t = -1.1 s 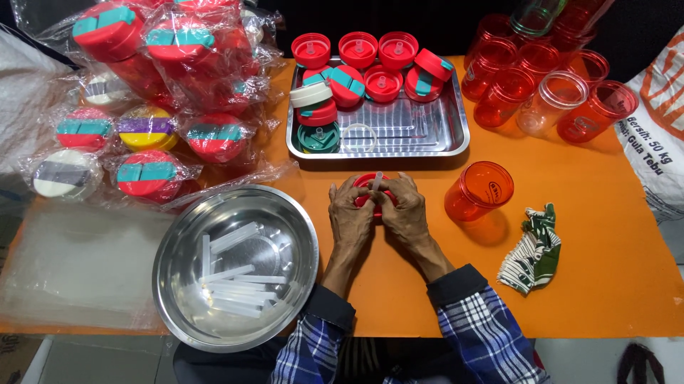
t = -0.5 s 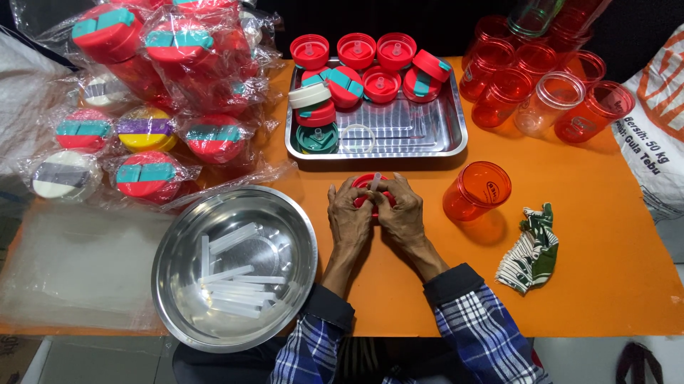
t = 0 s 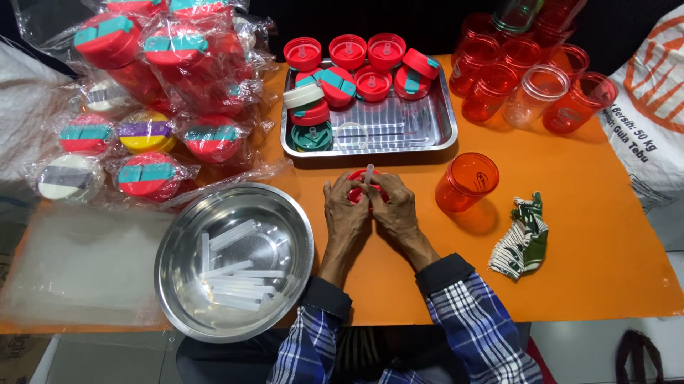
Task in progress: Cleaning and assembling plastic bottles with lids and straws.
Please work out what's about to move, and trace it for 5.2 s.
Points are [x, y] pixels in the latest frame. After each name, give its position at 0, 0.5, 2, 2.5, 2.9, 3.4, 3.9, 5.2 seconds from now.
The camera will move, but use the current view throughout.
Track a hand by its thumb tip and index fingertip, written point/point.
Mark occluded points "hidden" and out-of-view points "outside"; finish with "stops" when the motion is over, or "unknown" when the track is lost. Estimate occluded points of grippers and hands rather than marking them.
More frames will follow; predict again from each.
red bottle lid with teal flap: [366, 187] [367, 189] [366, 218] [358, 220] [359, 228] [356, 242] [368, 264] [369, 260]
translucent plastic straw: [368, 175] [368, 178] [369, 185] [359, 185] [371, 193] [371, 209] [389, 226] [398, 228]
green and white patterned cloth: [520, 239] [520, 239] [496, 239] [500, 244] [445, 265] [443, 267] [380, 252] [380, 249]
left hand: [366, 195]/[366, 188] [384, 206]/[354, 174] [370, 225]/[354, 199] [341, 218]/[354, 211] [334, 222]/[353, 214] [335, 245]/[346, 221] [363, 282]/[352, 240] [367, 277]/[355, 237]
right hand: [361, 185]/[361, 176] [395, 175]/[381, 162] [478, 278]/[487, 256] [487, 280]/[497, 249] [431, 302]/[436, 286] [447, 284]/[433, 268] [404, 267]/[382, 251] [402, 261]/[388, 244]

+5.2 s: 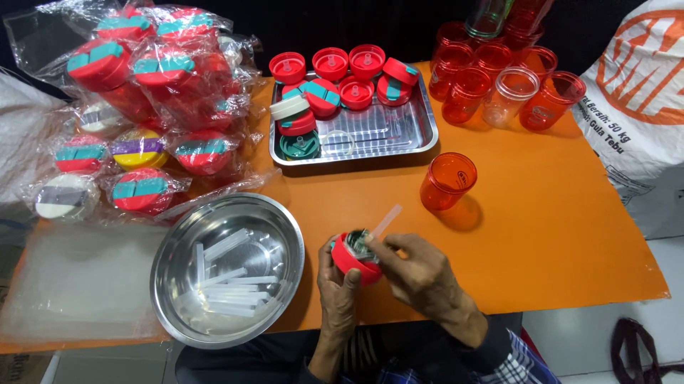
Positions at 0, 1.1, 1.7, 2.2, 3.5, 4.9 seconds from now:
red bottle lid with teal flap: [356, 258] [354, 264] [359, 257] [353, 248] [347, 247] [351, 235]
translucent plastic straw: [382, 226] [380, 247] [376, 237] [377, 217] [354, 221] [362, 206]
green and white patterned cloth: [364, 246] [380, 256] [398, 240] [363, 239] [386, 231] [496, 223]
left hand: [354, 274]/[342, 238] [323, 245]/[362, 233] [324, 248]/[352, 240] [348, 255]/[338, 229] [311, 246]/[344, 231] [327, 230]/[342, 222]
right hand: [386, 256]/[371, 240] [385, 249]/[376, 245] [404, 229]/[395, 224] [382, 246]/[370, 232] [391, 225]/[387, 221] [505, 190]/[528, 185]

